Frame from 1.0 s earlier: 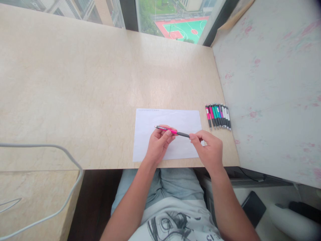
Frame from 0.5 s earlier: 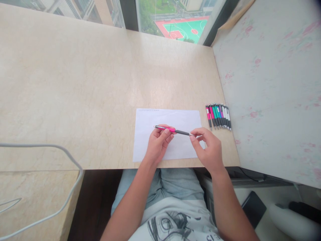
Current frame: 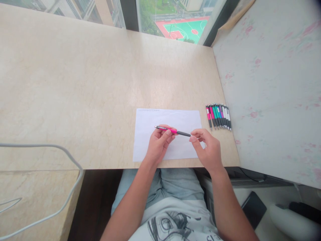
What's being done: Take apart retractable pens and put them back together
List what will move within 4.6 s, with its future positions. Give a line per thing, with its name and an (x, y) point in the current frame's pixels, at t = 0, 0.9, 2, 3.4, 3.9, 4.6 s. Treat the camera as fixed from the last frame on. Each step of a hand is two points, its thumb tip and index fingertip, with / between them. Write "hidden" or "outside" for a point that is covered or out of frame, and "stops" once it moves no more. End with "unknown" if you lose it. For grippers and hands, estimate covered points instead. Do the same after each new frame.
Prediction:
pink retractable pen: (174, 132) (174, 131) (174, 132) (181, 138) (210, 131) (209, 130)
left hand: (172, 131)/(170, 129) (170, 130)/(169, 129) (172, 131)/(171, 130) (180, 135)/(182, 136) (178, 132)/(180, 131) (177, 133)/(180, 131)
right hand: (192, 137)/(191, 139) (190, 136)/(189, 136) (190, 132)/(191, 145) (184, 124)/(178, 123) (230, 117)/(223, 130) (230, 115)/(222, 128)

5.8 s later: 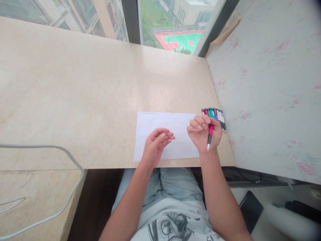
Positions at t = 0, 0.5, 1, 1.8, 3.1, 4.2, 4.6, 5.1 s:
pink retractable pen: (210, 135) (182, 115) (171, 111) (171, 111) (171, 111) (171, 111) (180, 108) (195, 126)
left hand: (166, 134)/(167, 132) (161, 134)/(163, 124) (162, 134)/(163, 125) (160, 134)/(162, 125) (160, 134)/(163, 125) (160, 134)/(163, 125) (160, 134)/(162, 126) (159, 131)/(160, 124)
right hand: (211, 118)/(210, 124) (174, 106)/(173, 112) (163, 107)/(166, 114) (162, 108)/(166, 115) (163, 108)/(166, 115) (164, 108)/(167, 115) (174, 102)/(175, 107) (201, 118)/(194, 127)

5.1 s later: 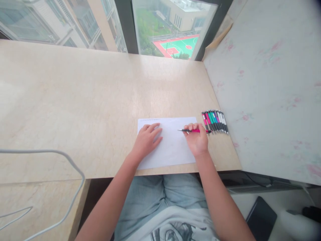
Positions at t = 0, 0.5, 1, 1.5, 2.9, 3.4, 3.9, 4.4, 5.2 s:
pink retractable pen: (195, 131) (213, 146) (209, 144) (199, 133) (205, 124) stops
left hand: (160, 137)/(161, 130) (170, 146)/(173, 139) (174, 151)/(177, 148) (173, 150)/(177, 148) (173, 151)/(177, 149) (173, 151)/(177, 150) (173, 151)/(177, 149) (173, 151)/(177, 149) (175, 156)/(178, 149)
right hand: (200, 122)/(194, 131) (235, 132)/(224, 148) (217, 134)/(210, 140) (200, 134)/(199, 133) (193, 138)/(190, 137) (200, 123)/(197, 124) (195, 176)/(191, 177) (219, 144)/(215, 142) (204, 120)/(219, 117)

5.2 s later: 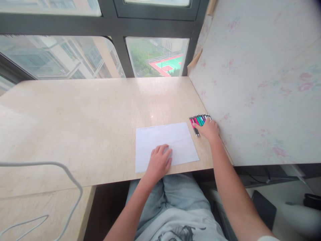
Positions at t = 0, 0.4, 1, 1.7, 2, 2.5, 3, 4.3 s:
bunch of colored pens: (202, 123) (206, 122) (192, 130) (152, 140) (143, 144) (114, 131) (114, 133) (112, 133)
left hand: (170, 158)/(172, 152) (170, 158)/(173, 152) (174, 150)/(173, 141) (153, 138)/(159, 135) (147, 139)/(147, 139) (115, 134)/(115, 125) (119, 138)/(110, 130) (144, 157)/(146, 157)
right hand: (195, 124)/(208, 120) (201, 125)/(209, 119) (186, 128)/(186, 131) (156, 137)/(155, 133) (152, 140)/(147, 137) (181, 142)/(177, 140) (197, 142)/(193, 141) (194, 146)/(189, 145)

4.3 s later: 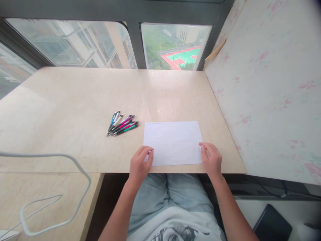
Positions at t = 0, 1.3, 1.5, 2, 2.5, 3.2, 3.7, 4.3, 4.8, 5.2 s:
green retractable pen: (126, 130) (126, 130) (126, 130) (126, 130) (126, 130) (127, 130) (129, 134) (129, 133) (158, 146) (166, 146)
left hand: (151, 152)/(153, 152) (171, 158)/(171, 160) (171, 158)/(171, 159) (171, 158)/(171, 160) (147, 144)/(150, 142) (126, 136)/(126, 131) (125, 136)/(125, 135) (130, 134)/(129, 134) (157, 144)/(157, 140) (165, 144)/(164, 145)
right hand: (204, 147)/(199, 145) (178, 156)/(176, 159) (179, 156)/(176, 160) (178, 154)/(175, 156) (183, 154)/(179, 155) (184, 152)/(180, 153) (182, 151)/(179, 152) (181, 151)/(178, 153) (179, 150)/(177, 146) (182, 150)/(178, 147)

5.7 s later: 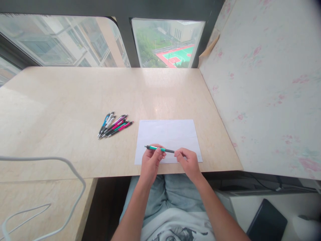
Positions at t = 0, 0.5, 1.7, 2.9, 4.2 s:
green retractable pen: (161, 149) (158, 152) (162, 148) (168, 148) (166, 147)
right hand: (176, 152)/(175, 159) (176, 152)/(175, 161) (176, 147)/(177, 156) (180, 147)/(180, 158) (182, 147)/(178, 153)

